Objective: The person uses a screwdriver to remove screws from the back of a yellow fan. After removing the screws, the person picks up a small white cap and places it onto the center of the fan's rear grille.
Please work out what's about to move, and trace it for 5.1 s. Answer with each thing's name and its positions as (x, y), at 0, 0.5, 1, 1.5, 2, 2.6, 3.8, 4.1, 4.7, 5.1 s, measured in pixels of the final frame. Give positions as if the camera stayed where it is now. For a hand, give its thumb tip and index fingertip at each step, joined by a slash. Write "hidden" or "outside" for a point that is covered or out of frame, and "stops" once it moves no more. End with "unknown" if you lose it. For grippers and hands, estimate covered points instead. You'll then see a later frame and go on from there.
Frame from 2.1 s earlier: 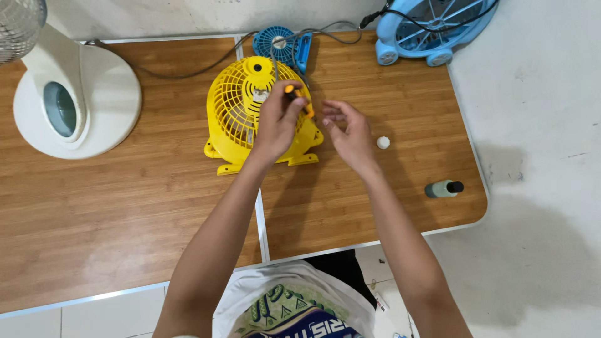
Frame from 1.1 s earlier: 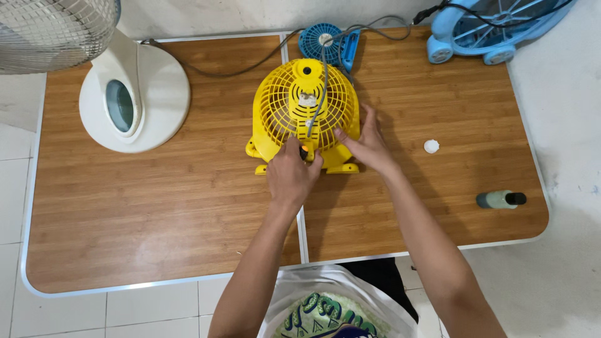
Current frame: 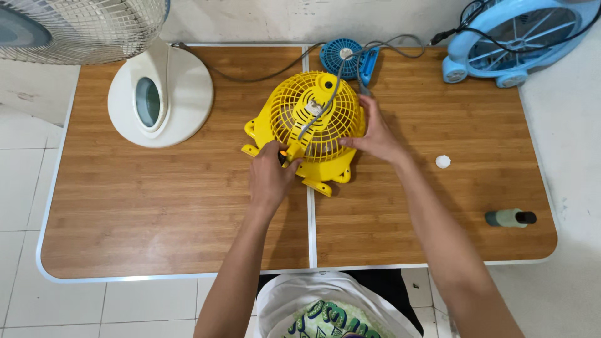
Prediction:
yellow fan: (310, 127) (309, 129) (323, 142) (341, 147) (338, 146) (344, 142) stops
orange and black screwdriver: (283, 157) (269, 148) (270, 138) (288, 133) (282, 135) (262, 157) (240, 170) stops
left hand: (301, 159)/(284, 148) (283, 151)/(273, 142) (286, 145)/(281, 132) (304, 140)/(301, 128) (298, 141)/(289, 122) (265, 176)/(257, 142) (287, 161)/(284, 134) (339, 148)/(343, 123) (424, 174)/(434, 158) (426, 175)/(433, 155)
right hand: (339, 143)/(361, 94) (337, 154)/(358, 110) (358, 161)/(373, 150) (364, 175)/(389, 118) (362, 168)/(382, 113) (275, 173)/(269, 156) (290, 168)/(284, 146) (351, 148)/(348, 130) (446, 164)/(448, 150) (434, 170)/(443, 151)

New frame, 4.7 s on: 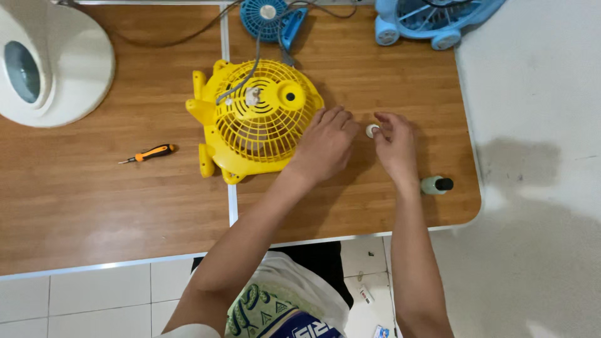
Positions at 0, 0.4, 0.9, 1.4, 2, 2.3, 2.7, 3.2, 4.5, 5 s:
small white cap: (373, 131) (371, 128) (358, 129) (334, 124) (318, 125) (304, 119) (291, 108) (290, 107) (303, 102) (291, 101)
left hand: (346, 144)/(356, 126) (355, 144)/(361, 122) (354, 146)/(356, 107) (333, 137)/(335, 109) (317, 143)/(315, 112) (305, 138)/(303, 103) (294, 126)/(292, 84) (297, 119)/(288, 93) (304, 115)/(301, 89) (292, 109)/(290, 85)
right hand: (376, 130)/(378, 116) (369, 137)/(377, 116) (365, 126)/(360, 122) (338, 127)/(337, 117) (320, 127)/(318, 120) (313, 118)/(306, 118) (308, 119)/(303, 107) (300, 124)/(295, 101) (314, 113)/(313, 88) (306, 119)/(309, 95)

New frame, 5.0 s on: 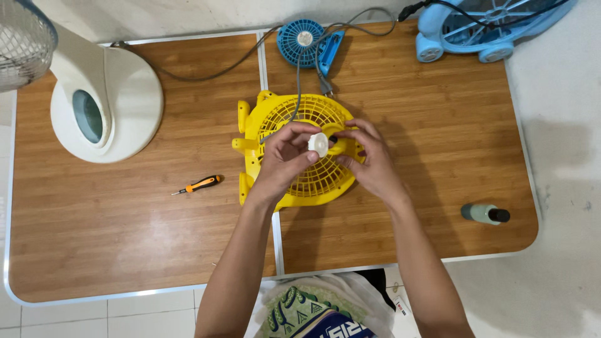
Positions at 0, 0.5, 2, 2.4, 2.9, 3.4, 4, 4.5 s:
small white cap: (318, 145) (330, 141) (333, 139) stops
left hand: (319, 156)/(318, 132) (335, 154)/(331, 132) (335, 150)/(332, 130) (335, 148)/(331, 133) (335, 150)/(331, 134) (328, 141)/(325, 133) (332, 147)/(326, 130) (326, 150)/(331, 131)
right hand: (333, 157)/(336, 134) (354, 147)/(350, 134) (341, 137)/(341, 129) (340, 137)/(340, 127) (341, 136)/(342, 128) (338, 141)/(339, 129) (341, 144)/(340, 131) (338, 148)/(341, 133)

